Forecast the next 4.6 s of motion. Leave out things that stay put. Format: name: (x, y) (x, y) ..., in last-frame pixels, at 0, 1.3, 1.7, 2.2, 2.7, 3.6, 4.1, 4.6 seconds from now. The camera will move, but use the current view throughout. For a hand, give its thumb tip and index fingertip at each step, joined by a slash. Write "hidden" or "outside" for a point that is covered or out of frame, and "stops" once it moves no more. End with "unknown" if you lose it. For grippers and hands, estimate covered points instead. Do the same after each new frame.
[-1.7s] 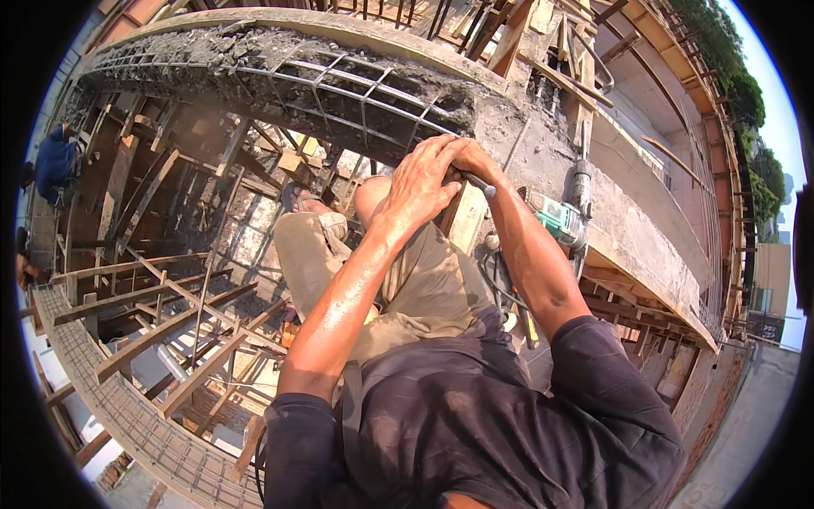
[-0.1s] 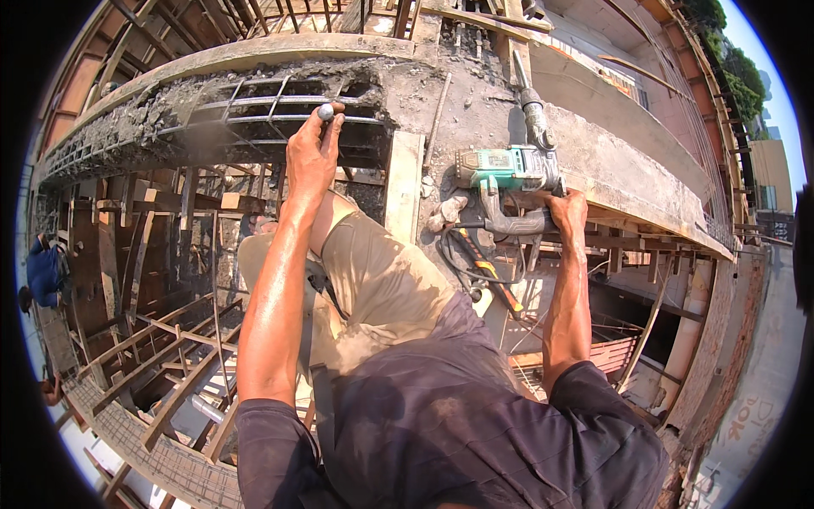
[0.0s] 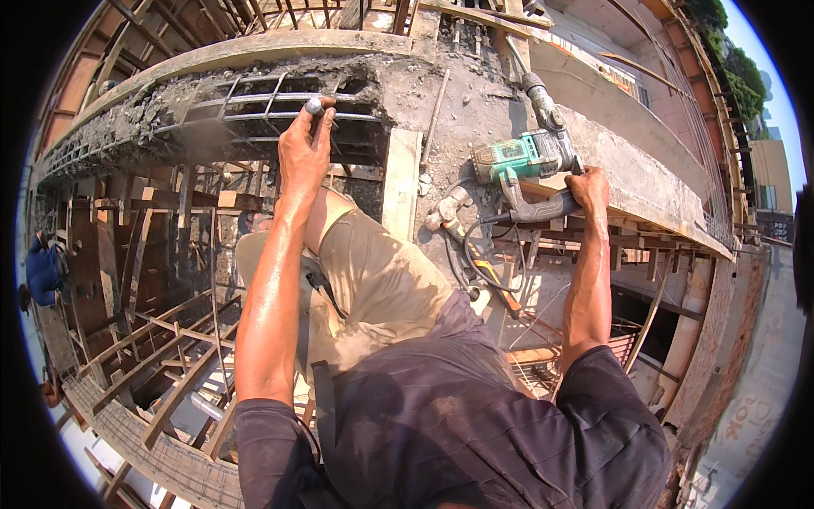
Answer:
long steel chisel: (313, 109) (322, 90) (345, 90) (342, 93) (343, 94) (345, 95) (347, 99) (354, 101)
ball-peen hammer with black and orange handle: (483, 265) (479, 242) (549, 156) (440, 146) (423, 172) (557, 109) (553, 107) (449, 154)
left hand: (333, 112)/(331, 101) (332, 100)/(331, 91) (347, 101)/(347, 92) (347, 103)/(348, 94) (348, 101)/(348, 91) (351, 101)/(348, 95) (356, 101)/(348, 91) (364, 100)/(359, 89)
right hand: (571, 180)/(577, 174) (476, 254)/(488, 249) (516, 192)/(507, 194) (402, 171)/(420, 189) (394, 188)/(421, 201) (423, 111)/(446, 161) (439, 114)/(474, 174) (414, 175)/(443, 192)

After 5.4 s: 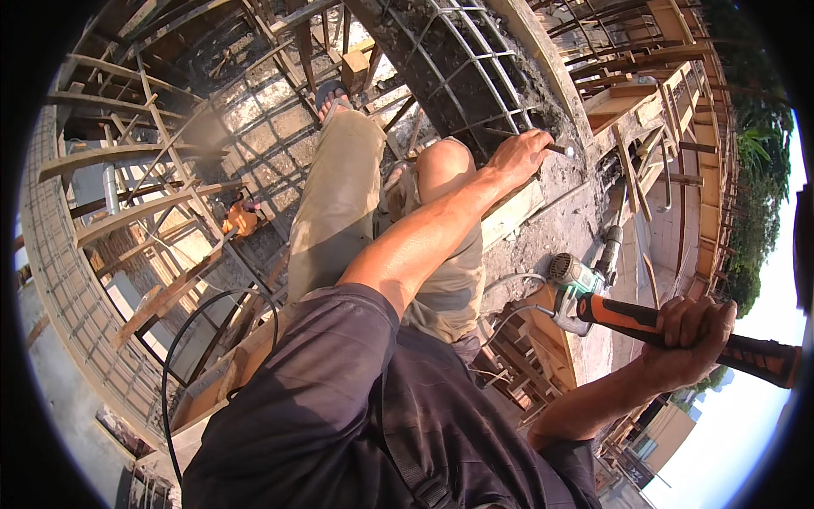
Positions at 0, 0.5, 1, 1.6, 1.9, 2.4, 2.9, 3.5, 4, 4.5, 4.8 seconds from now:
long steel chisel: (539, 144) (536, 142) (535, 140) (526, 140) (530, 142) (530, 142) (528, 142) stops
ball-peen hammer with black and orange handle: (706, 341) (669, 298) (552, 262) (554, 256) (711, 341) (598, 272) (549, 262) (552, 252) (639, 292) (710, 337) (555, 254)
left hand: (545, 153)/(548, 141) (545, 150)/(548, 137) (541, 150)/(545, 138) (539, 150)/(542, 138) (539, 151)/(541, 140) (540, 152)/(539, 141) (531, 152)/(534, 136) (517, 166)/(526, 134) (512, 167)/(524, 135) stops
right hand: (712, 296)/(688, 321) (655, 283)/(642, 303) (540, 260)/(545, 279) (539, 247)/(545, 266) (747, 320)/(718, 345) (578, 262)/(584, 287) (529, 251)/(533, 269) (531, 241)/(536, 263) (637, 262)/(622, 285) (751, 312)/(723, 340) (541, 242)/(548, 258)

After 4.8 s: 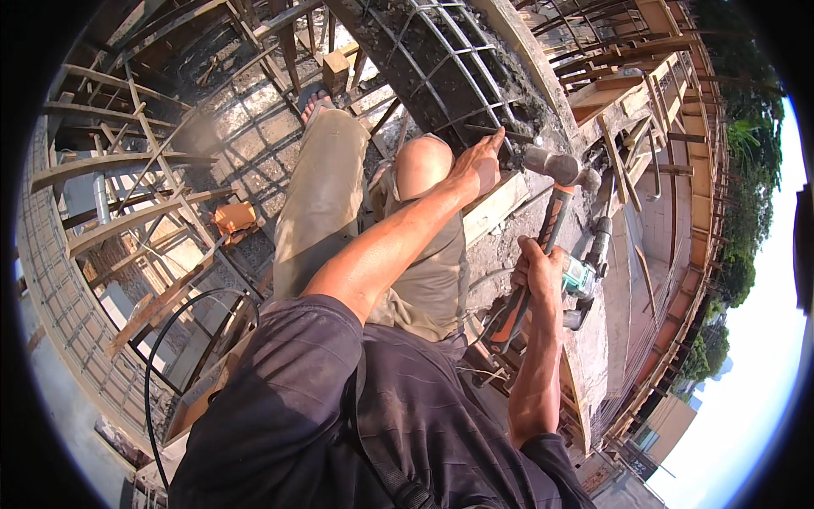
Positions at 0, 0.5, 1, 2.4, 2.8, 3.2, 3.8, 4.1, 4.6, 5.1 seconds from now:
ball-peen hammer with black and orange handle: (541, 248) (668, 310) (650, 279) (689, 300) (541, 253) (543, 234) (532, 280) (534, 297) (516, 270) (548, 258)
left hand: (493, 163)/(501, 130) (478, 169)/(485, 157) (328, 79)/(318, 65) (334, 116)/(327, 105) (338, 117)/(331, 105) (339, 114)/(332, 104) (338, 117)/(331, 106) (312, 116)/(305, 106) (308, 117)/(302, 107) (396, 110)/(386, 80)
right hand: (526, 236)/(533, 252) (674, 266)/(647, 283) (618, 246)/(611, 276) (696, 251)/(667, 283) (521, 242)/(531, 261) (543, 219)/(538, 239) (516, 264)/(524, 282) (549, 254)/(551, 278) (533, 224)/(537, 247) (564, 216)/(567, 235)

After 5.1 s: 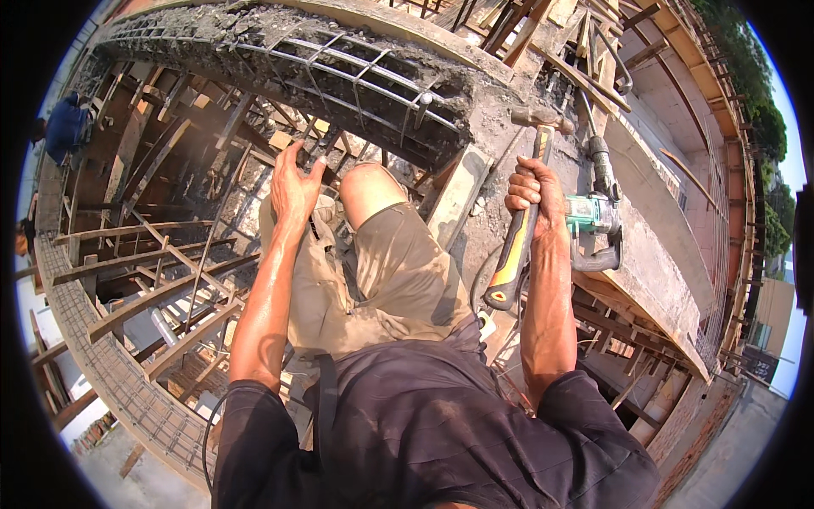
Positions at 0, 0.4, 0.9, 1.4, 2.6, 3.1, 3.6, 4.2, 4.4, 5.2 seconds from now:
long steel chisel: (421, 111) (418, 112) (430, 128) (412, 99) (414, 100) (470, 152) (455, 137) (459, 127) (459, 129) (446, 141)
ball-peen hammer with black and orange handle: (525, 210) (521, 286) (503, 284) (501, 283) (496, 281) (495, 275) (499, 273) (502, 283) (544, 272) (602, 232)
left hand: (322, 161)/(302, 142) (442, 105)/(438, 101) (459, 109)/(447, 133) (448, 92)/(437, 108) (445, 82)/(435, 106) (546, 177)/(518, 177) (526, 148)/(501, 155) (531, 117)/(512, 125) (530, 123)/(511, 129) (517, 137)/(503, 144)
right hand: (518, 160)/(532, 177) (505, 271)/(521, 282) (487, 280)/(502, 287) (484, 281)/(500, 289) (479, 279)/(487, 288) (482, 268)/(484, 281) (484, 267)/(487, 287) (490, 264)/(496, 282) (532, 249)/(535, 274) (584, 202)/(588, 241)

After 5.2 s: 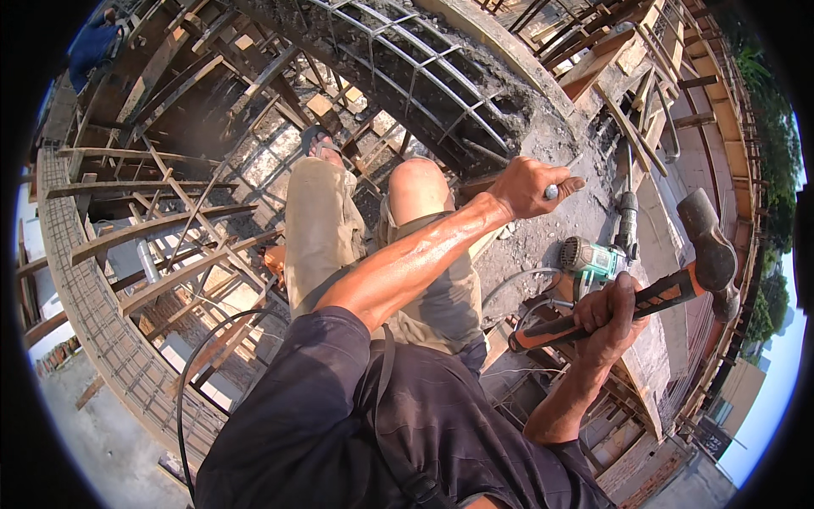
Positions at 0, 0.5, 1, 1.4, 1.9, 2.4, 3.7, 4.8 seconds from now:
long steel chisel: (507, 164) (523, 154) (520, 153) (514, 151) (518, 144) (517, 147) (505, 137) (505, 138)
ball-peen hammer with black and orange handle: (632, 303) (608, 322) (586, 301) (559, 292) (565, 275) (597, 279) (552, 275) (573, 252)
left hand: (577, 184)/(559, 184) (596, 177)/(571, 178) (586, 172)/(564, 171) (569, 170)/(564, 163) (578, 171)/(566, 166) (579, 164)/(559, 161) (562, 153)/(542, 148) (542, 154)/(542, 141)
right hand: (626, 272)/(617, 306) (603, 298)/(595, 325) (569, 283)/(567, 307) (550, 267)/(554, 291) (553, 263)/(556, 286) (608, 264)/(601, 294) (539, 259)/(547, 281) (579, 234)/(579, 257)

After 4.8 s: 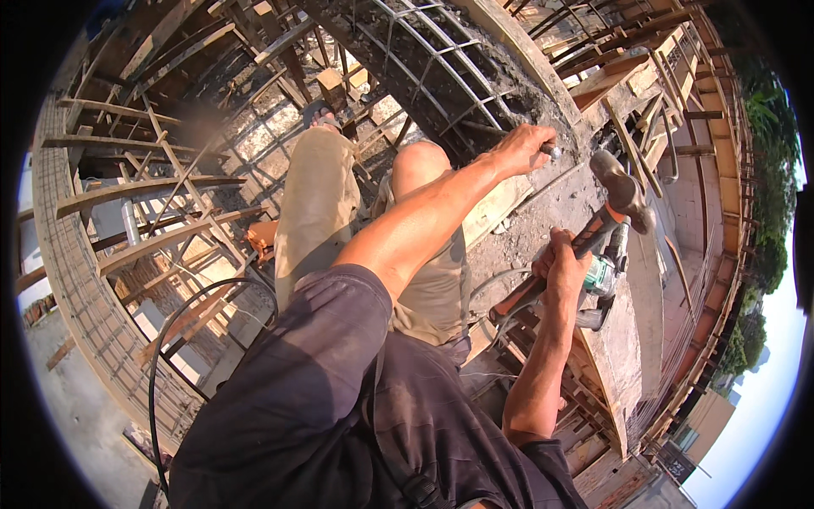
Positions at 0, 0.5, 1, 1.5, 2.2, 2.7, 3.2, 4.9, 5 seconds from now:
long steel chisel: (509, 136) (504, 149) (504, 128) (400, 49) (479, 85) (470, 82) (471, 83) (469, 90) (461, 91)
ball-peen hammer with black and orange handle: (568, 252) (546, 315) (539, 319) (534, 313) (645, 241) (649, 165) (625, 163) (585, 180) (735, 197)
left hand: (544, 156)/(545, 143) (558, 174)/(537, 176) (562, 135)/(540, 148) (425, 21)/(424, 68) (541, 54)/(534, 79) (534, 67)/(521, 74) (518, 72)/(515, 71) (516, 79)/(508, 77) (510, 79)/(506, 78)
right hand: (576, 235)/(574, 258) (530, 298)/(534, 315) (524, 306)/(528, 322) (515, 301)/(519, 319) (620, 204)/(615, 239) (622, 124)/(631, 180) (606, 118)/(615, 157) (568, 154)/(584, 180) (739, 108)/(741, 169)

